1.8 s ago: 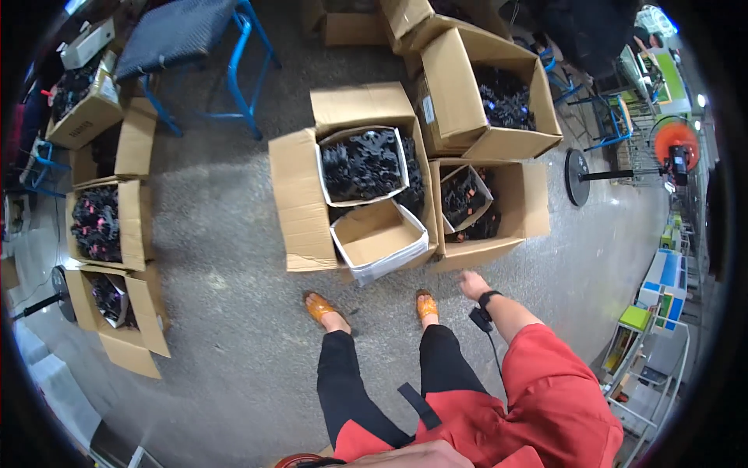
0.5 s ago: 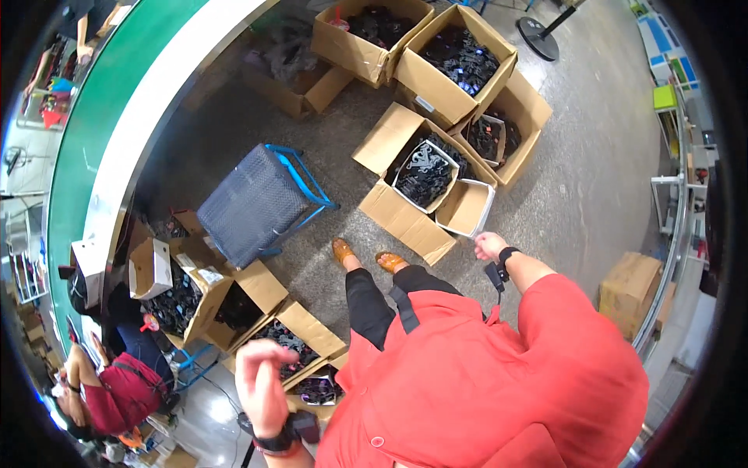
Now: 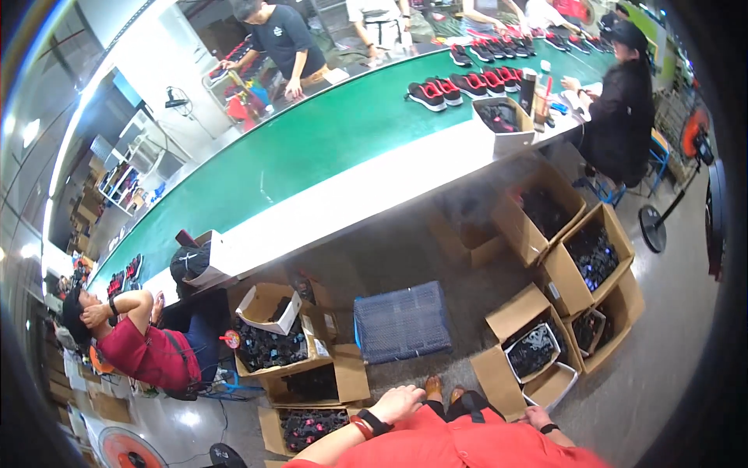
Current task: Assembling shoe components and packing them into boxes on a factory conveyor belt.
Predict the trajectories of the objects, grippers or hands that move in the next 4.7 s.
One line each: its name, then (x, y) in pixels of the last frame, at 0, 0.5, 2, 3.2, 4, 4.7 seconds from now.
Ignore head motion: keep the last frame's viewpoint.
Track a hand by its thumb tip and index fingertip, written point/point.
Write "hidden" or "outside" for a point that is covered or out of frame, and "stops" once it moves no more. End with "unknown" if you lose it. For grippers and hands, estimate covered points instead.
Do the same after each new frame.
blue metal stool with dark woven seat: (401, 324) (401, 324) (396, 311) (374, 299) (379, 269) hidden
left hand: (419, 405)/(421, 394) (426, 375)/(426, 367) (415, 329)/(415, 329) (420, 268)/(420, 271) (424, 221)/(427, 220) (368, 204)/(371, 202)
right hand: (526, 409)/(523, 410) (545, 396)/(542, 401) (558, 264)/(557, 271) (556, 269)/(556, 260) (540, 250)/(540, 254) (468, 205)/(471, 212)

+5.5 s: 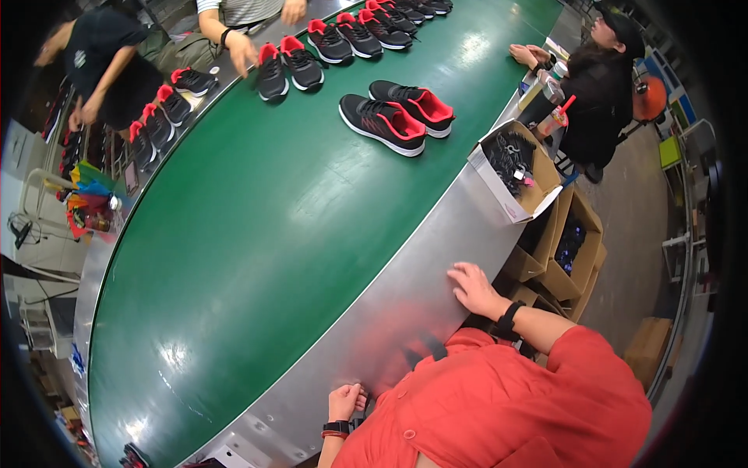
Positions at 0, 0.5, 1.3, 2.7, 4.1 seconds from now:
blue metal stool with dark woven seat: hidden hidden hidden (434, 429) (498, 423)
black sneaker with red lining: (382, 124) (382, 124) (366, 137) hidden hidden
left hand: (357, 385)/(363, 392) (381, 220)/(378, 196) (397, 185)/(400, 175) (412, 399)/(395, 409) (501, 432)/(503, 438)
right hand: (459, 292)/(452, 272) (445, 132)/(440, 120) (443, 176)/(433, 160) (379, 303)/(342, 302) (354, 326)/(343, 310)

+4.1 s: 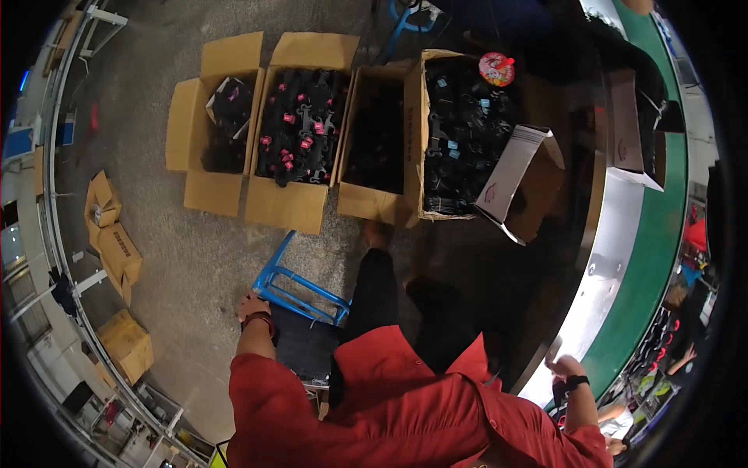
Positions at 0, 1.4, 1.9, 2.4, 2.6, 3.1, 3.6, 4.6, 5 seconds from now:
blue metal stool with dark woven seat: (300, 330) (276, 286) stops
white box of purple-tagged black hangers: (231, 105) (243, 106) (213, 115) (232, 141) (374, 160) (636, 267) stops
left hand: (265, 303)/(248, 290) (257, 143)/(249, 145) (204, 159)/(204, 165) (159, 208)/(153, 205) (272, 137)/(291, 134) (611, 215)/(612, 219) (538, 182)/(528, 181) (379, 147)/(364, 130) (374, 143)/(361, 120)
right hand: (548, 365)/(557, 368) (485, 333)/(488, 345) (477, 323)/(481, 331) (414, 254)/(410, 254) (475, 283)/(494, 233) (602, 314)/(604, 296) (575, 341)/(566, 330) (430, 336)/(447, 314) (433, 334)/(450, 312)

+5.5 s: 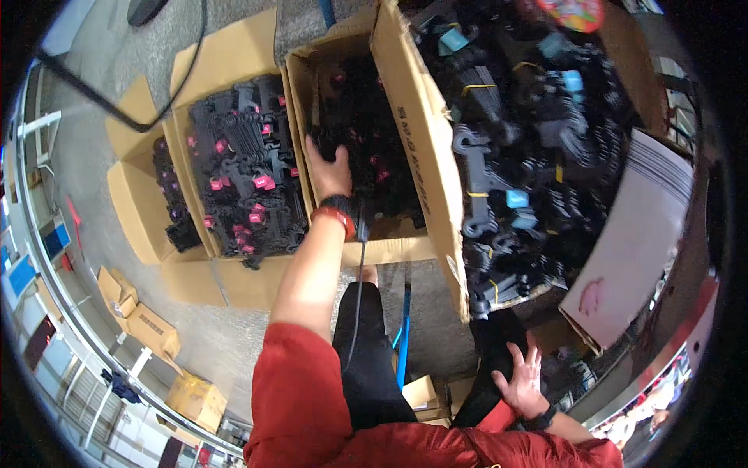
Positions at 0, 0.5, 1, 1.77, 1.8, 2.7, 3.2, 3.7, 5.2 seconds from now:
bundle of pink-tagged black hangers: (331, 135) (441, 406) hidden (643, 392) (645, 389) hidden hidden hidden hidden
left hand: (345, 148)/(314, 135) (400, 440)/(421, 437) unknown
right hand: (497, 377)/(513, 346) outside/(575, 433) unknown

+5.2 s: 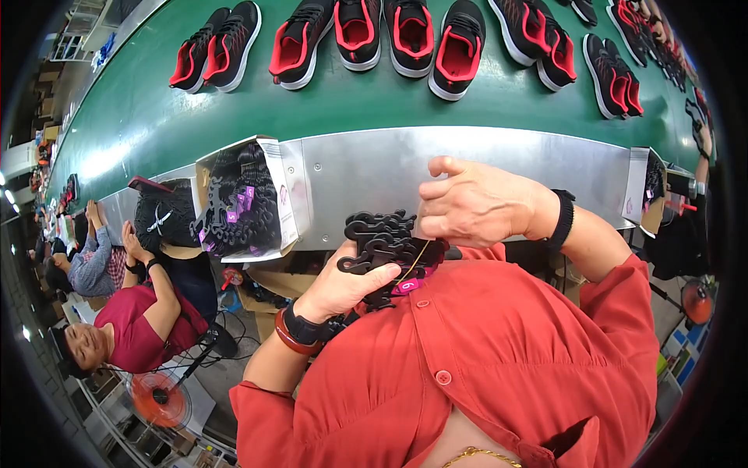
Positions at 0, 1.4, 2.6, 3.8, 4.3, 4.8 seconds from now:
black sneaker with red lining: (199, 50) (199, 50) (199, 50) (199, 50) (199, 50) (163, 68)
bundle of pink-tagged black hangers: (388, 253) (437, 174) (440, 166) (442, 169) (433, 167) (396, 170)
left hand: (399, 268)/(402, 240) (425, 166)/(416, 158) (402, 210)/(425, 172) (386, 199)/(413, 163) (271, 154)/(279, 105) (162, 119)/(153, 94)
right hand: (445, 240)/(448, 232) (445, 223)/(448, 220) (430, 197)/(432, 191) (447, 207)/(448, 200) (394, 175)/(388, 169) (412, 184)/(412, 172)

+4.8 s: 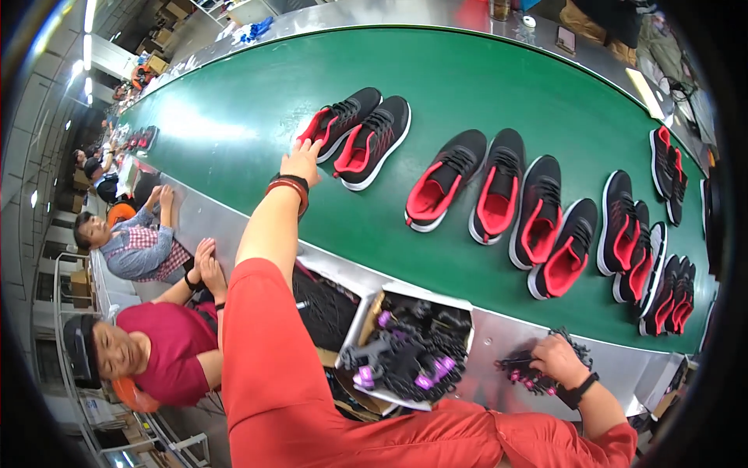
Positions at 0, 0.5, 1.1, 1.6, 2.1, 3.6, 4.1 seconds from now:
black sneaker with red lining: (339, 123) (345, 136) (347, 160) (324, 143) (329, 149) (306, 151) (306, 151)
black sneaker with red lining: (374, 142) (381, 142) (350, 140) stops
black sneaker with red lining: (445, 180) (445, 180) (445, 180) (445, 180) (445, 180) (392, 167) (398, 158)
black sneaker with red lining: (498, 186) (498, 186) (498, 186) (498, 186) (498, 186) (454, 177) (437, 160)
single black hanger with pink tag: hidden (538, 290) (365, 212) (355, 211) (325, 197) (314, 194) (314, 194)
left hand: (314, 180)/(315, 144) (360, 187)/(363, 153) (343, 202)/(345, 193) (328, 198)/(328, 193) (318, 196)/(333, 180) (353, 215)/(356, 211) (380, 202)/(385, 195)
right hand: (532, 368)/(536, 360) (547, 302)/(549, 296) (372, 219)/(371, 205) (360, 221)/(361, 204) (339, 181)/(338, 180) (440, 235)/(436, 223) (442, 213)/(437, 191)

